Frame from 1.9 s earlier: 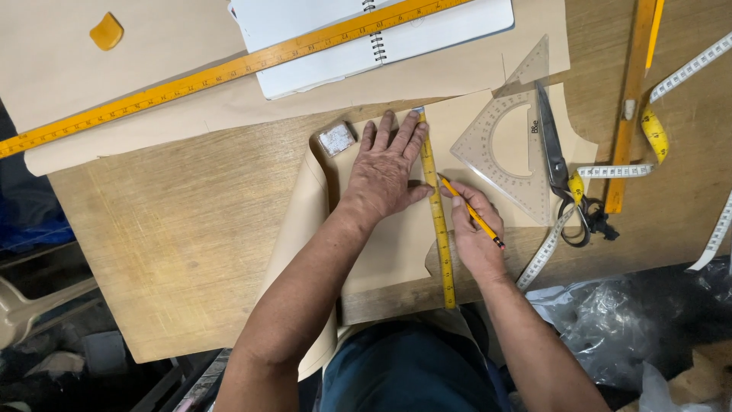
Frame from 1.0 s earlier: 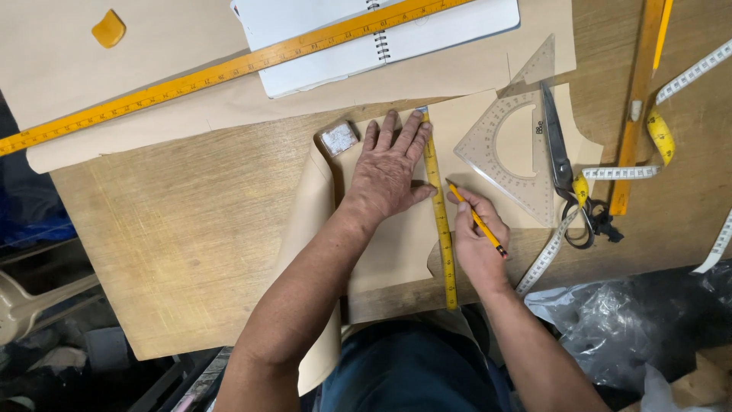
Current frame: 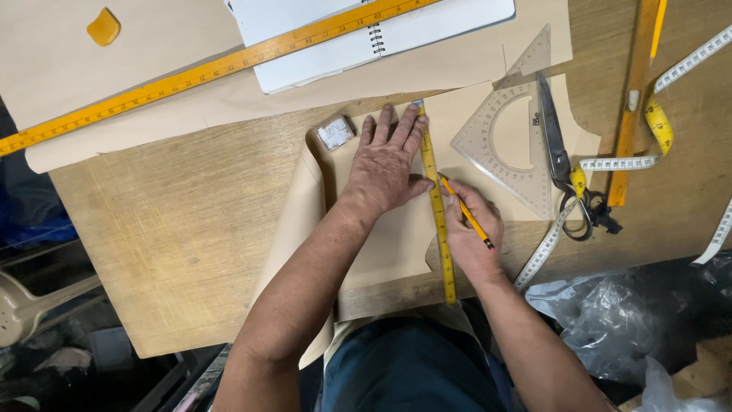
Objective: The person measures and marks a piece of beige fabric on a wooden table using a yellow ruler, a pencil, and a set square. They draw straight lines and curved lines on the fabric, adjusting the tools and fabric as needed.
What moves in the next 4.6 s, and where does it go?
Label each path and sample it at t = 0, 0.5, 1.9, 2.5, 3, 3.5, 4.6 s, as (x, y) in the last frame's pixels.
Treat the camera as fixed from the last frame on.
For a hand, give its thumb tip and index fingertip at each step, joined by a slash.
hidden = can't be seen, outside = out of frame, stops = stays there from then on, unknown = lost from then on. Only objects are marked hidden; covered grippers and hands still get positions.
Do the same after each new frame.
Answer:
yellow pencil with dark end: (465, 211) (474, 226) (458, 281) outside (699, 176) (602, 238) hidden
yellow and white tape measure: (437, 201) (438, 202) (437, 271) (646, 245) (706, 144) (706, 144) hidden
beige cut pattern piece: (395, 231) (395, 231) (395, 231) (335, 229) (353, 211) (343, 205) (351, 199)
black tailor scissors: (559, 165) (559, 165) (559, 165) (559, 165) (559, 165) (558, 170) (574, 129)
left hand: (431, 187)/(423, 120) (431, 187)/(423, 119) (446, 280)/(440, 252) (265, 251)/(247, 218) (231, 209)/(187, 177) (245, 195)/(204, 170) (246, 196)/(206, 171)
right hand: (454, 196)/(450, 181) (462, 212)/(457, 197) (446, 272)/(450, 246) (724, 135)/outside (657, 174)/(709, 159) (577, 238)/(597, 208) unknown

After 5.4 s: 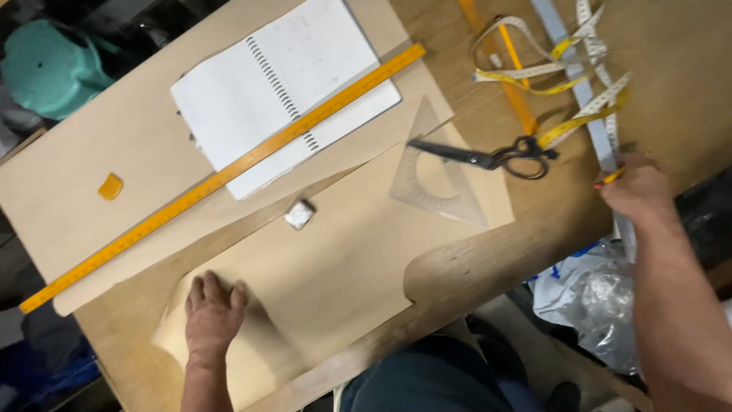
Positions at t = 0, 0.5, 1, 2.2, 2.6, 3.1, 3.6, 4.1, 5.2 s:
yellow pencil with dark end: (612, 177) (582, 314) outside (408, 262) (409, 259) (332, 353) (216, 348) (183, 316) (165, 320)
curved metal ruler: (592, 120) (520, 236) (425, 389) (303, 311) (305, 312) (322, 312) (327, 315) (265, 346) (337, 279)
beige cut pattern piece: (332, 265) (321, 271) (304, 288) (312, 284) (312, 284) (312, 284) (312, 284) (306, 287) (293, 293)
left hand: (239, 286)/(207, 273) (219, 298)/(207, 280) (215, 356)/(208, 311) (201, 370)/(194, 347) (199, 369)/(194, 348) (236, 372)/(234, 351) (217, 368)/(227, 356) (199, 345)/(193, 329) (175, 352)/(177, 335)

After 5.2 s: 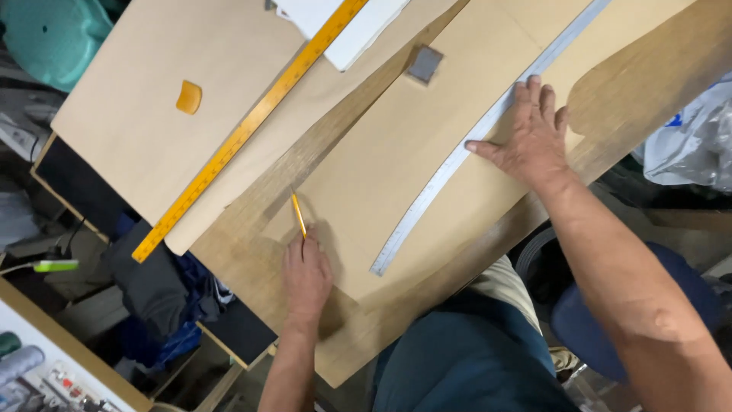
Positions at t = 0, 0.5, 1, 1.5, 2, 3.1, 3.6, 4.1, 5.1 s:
yellow pencil with dark end: (300, 217) (307, 208) (315, 202) (313, 203) (332, 214) (357, 239) (375, 251) (356, 239) (317, 216)
curved metal ruler: (486, 124) (472, 138) (442, 170) (429, 184) (434, 190) (425, 202) (424, 205) (427, 203) (428, 170)
beige cut pattern piece: (457, 132) (429, 171) stops
left hand: (320, 250)/(317, 231) (329, 240)/(318, 220) (344, 239)/(323, 213) (340, 239)/(323, 215) (321, 254)/(323, 228) (342, 282)/(349, 255) (352, 304)/(359, 282) (354, 313)/(361, 288) (314, 260)/(308, 234)
right hand: (467, 145)/(522, 83) (466, 153)/(518, 91) (412, 227)/(458, 165) (404, 245)/(444, 183) (403, 252)/(436, 189) (397, 256)/(432, 199) (398, 256)/(431, 199) (398, 256)/(432, 198) (417, 94)/(428, 51)

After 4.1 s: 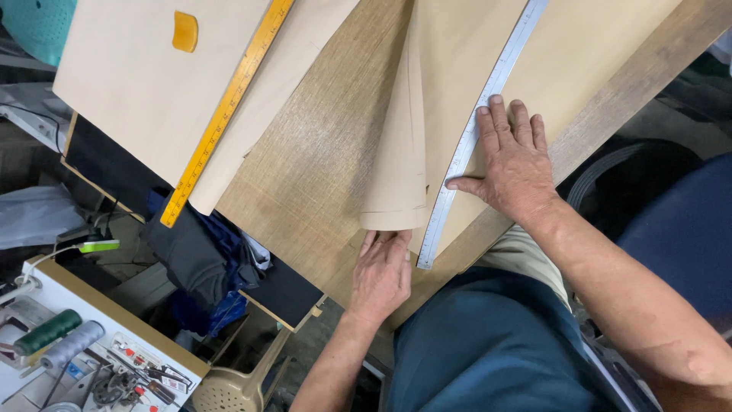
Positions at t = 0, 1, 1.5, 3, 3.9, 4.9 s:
yellow pencil with dark end: (396, 172) (348, 150) (289, 173) (422, 240) (424, 236) (416, 247)
curved metal ruler: (488, 97) (488, 52) (488, 52) (481, 101) (480, 103) (488, 103)
small square metal weight: hidden outside (318, 142) (314, 149) stops
left hand: (403, 255)/(408, 227) (350, 201)/(340, 171) (310, 207)/(287, 185) (416, 283)/(416, 260) (421, 279)/(419, 257) (409, 280)/(410, 264)
right hand: (447, 186)/(483, 112) outside (323, 160)/(325, 122) (441, 210)/(474, 136) stops

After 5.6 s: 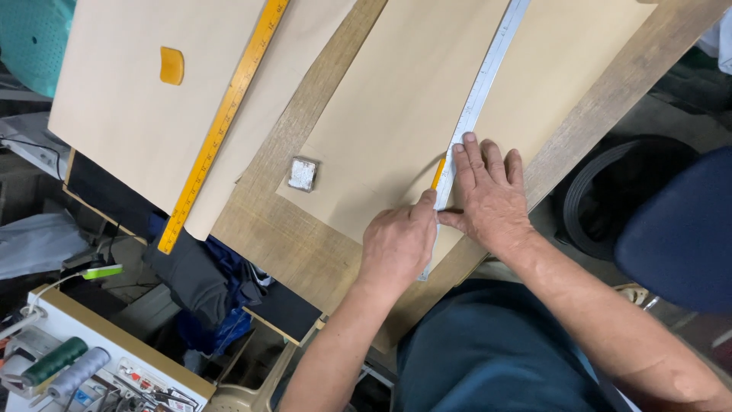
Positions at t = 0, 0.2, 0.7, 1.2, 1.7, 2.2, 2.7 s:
yellow pencil with dark end: (438, 175) (413, 225) (442, 170) (455, 147) (428, 160) (431, 178) (434, 187)
curved metal ruler: (471, 112) (474, 111) (505, 61) (510, 44) (511, 54) (515, 34) (524, 27)
left hand: (427, 215)/(430, 194) (402, 250)/(402, 253) (431, 213)/(428, 192) (443, 188)/(443, 166) (421, 209)/(432, 180) (446, 222)/(441, 196) (456, 230)/(444, 205)
right hand: (437, 218)/(460, 149) (431, 222)/(462, 148) (460, 155)/(504, 70) (456, 150)/(501, 64) (488, 94)/outside (491, 74)/outside (496, 74)/outside

